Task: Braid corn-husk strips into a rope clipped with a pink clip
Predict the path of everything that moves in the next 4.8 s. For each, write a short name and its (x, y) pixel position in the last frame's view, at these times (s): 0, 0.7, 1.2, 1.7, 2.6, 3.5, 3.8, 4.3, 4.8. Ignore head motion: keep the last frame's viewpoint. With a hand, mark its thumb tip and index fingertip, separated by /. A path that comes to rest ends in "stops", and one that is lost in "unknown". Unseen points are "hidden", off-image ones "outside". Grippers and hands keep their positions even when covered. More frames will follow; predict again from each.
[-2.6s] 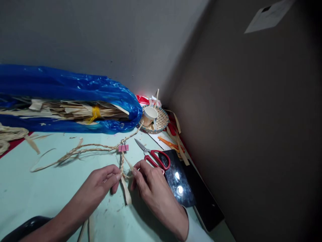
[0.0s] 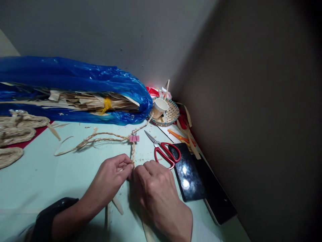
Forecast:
right hand: (141, 179)/(136, 181) (134, 175)/(131, 172) (136, 170)/(129, 179) (134, 165)/(133, 181) (136, 163)/(137, 178) (138, 171)/(136, 175) (136, 174)/(136, 182) (129, 184)/(129, 181) (131, 170)/(127, 181)

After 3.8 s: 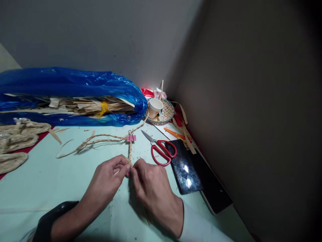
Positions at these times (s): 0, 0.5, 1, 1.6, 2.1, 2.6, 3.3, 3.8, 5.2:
left hand: (134, 165)/(131, 171) (132, 164)/(128, 168) (131, 166)/(130, 168) (126, 168)/(125, 173) (122, 187)/(132, 177) (131, 165)/(130, 168) (135, 169)/(132, 177) (133, 167)/(132, 170) (125, 186)/(132, 188)
right hand: (133, 170)/(133, 177) (125, 178)/(126, 177) (127, 166)/(125, 177) (129, 166)/(128, 175) (128, 167)/(124, 176) (129, 165)/(129, 176) (136, 181)/(132, 180) (129, 175)/(127, 176) (127, 170)/(126, 181)

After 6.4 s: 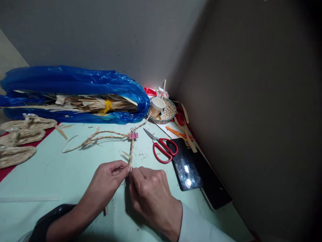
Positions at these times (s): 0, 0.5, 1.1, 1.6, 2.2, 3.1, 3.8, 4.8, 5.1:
left hand: (136, 169)/(131, 176) (134, 172)/(135, 168) (132, 168)/(130, 182) (129, 170)/(125, 185) (124, 183)/(135, 180) (134, 169)/(133, 167) (135, 166)/(133, 168) (133, 170)/(127, 175) (132, 170)/(129, 172)
right hand: (133, 181)/(131, 184) (133, 166)/(133, 170) (131, 169)/(124, 184) (132, 169)/(133, 185) (130, 168)/(130, 181) (131, 166)/(129, 183) (139, 174)/(133, 176) (124, 186)/(124, 185) (127, 169)/(125, 177)

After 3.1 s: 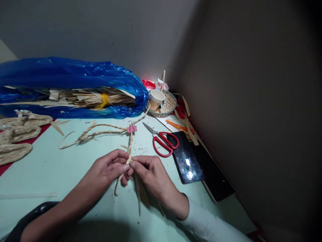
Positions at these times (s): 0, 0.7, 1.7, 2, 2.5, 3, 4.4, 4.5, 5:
left hand: (132, 163)/(131, 162) (133, 160)/(132, 163) (131, 165)/(126, 170) (130, 165)/(128, 166) (130, 166)/(128, 167) (128, 166)/(126, 161) (130, 165)/(131, 167) (133, 165)/(131, 172) (134, 167)/(126, 176)
right hand: (129, 160)/(127, 178) (139, 168)/(132, 170) (123, 181)/(123, 180) (125, 164)/(123, 172) (125, 166)/(127, 175) (129, 166)/(129, 178) (129, 168)/(124, 178) (129, 168)/(124, 177) (129, 174)/(138, 184)

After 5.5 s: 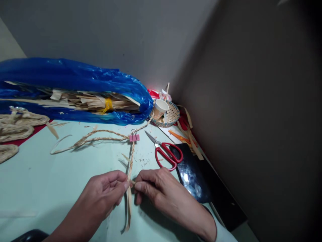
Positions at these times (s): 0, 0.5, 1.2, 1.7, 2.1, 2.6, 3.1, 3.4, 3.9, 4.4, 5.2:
braided corn-husk rope: (132, 154) (131, 156) (130, 158) (129, 159) (130, 154) (130, 156) (131, 157) (131, 157) (130, 157) (128, 159) (128, 161)
corn-husk strip: (196, 148) (196, 148) (199, 137) (149, 163) (129, 179) (132, 193) (137, 185) (137, 184) (144, 192) hidden hidden
left hand: (137, 183)/(130, 191) (139, 184)/(127, 192) (138, 184)/(127, 187) (136, 181)/(127, 191) (135, 183)/(128, 186) (134, 183)/(129, 186) (134, 180)/(129, 189) (135, 182)/(130, 187) (134, 184)/(127, 192) (131, 185)/(125, 194) (128, 186)/(130, 192)
right hand: (136, 183)/(138, 203) (131, 188)/(135, 197) (202, 149)/(196, 147) (152, 175)/(152, 183) (141, 191)/(143, 214) (146, 208)/(145, 211) (142, 200)/(147, 210) (140, 205)/(143, 213) (144, 186)/(147, 191) (125, 209)/(122, 214) (125, 190)/(118, 204)

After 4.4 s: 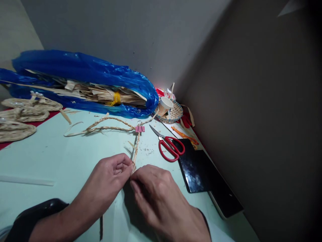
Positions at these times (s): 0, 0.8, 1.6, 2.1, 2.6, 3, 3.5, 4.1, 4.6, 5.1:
left hand: (139, 166)/(133, 175) (137, 167)/(138, 173) (130, 172)/(127, 186) (131, 179)/(133, 189) (146, 167)/(136, 174) (141, 171)/(136, 176) (139, 171)/(133, 181) (138, 170)/(131, 179) (140, 175)/(134, 176) (136, 172)/(133, 171)
right hand: (134, 185)/(130, 190) (134, 169)/(127, 181) (133, 166)/(132, 186) (132, 167)/(132, 183) (134, 169)/(128, 185) (145, 178)/(140, 179) (141, 188)/(135, 195) (123, 194)/(126, 190) (126, 172)/(127, 181) (134, 172)/(133, 186)

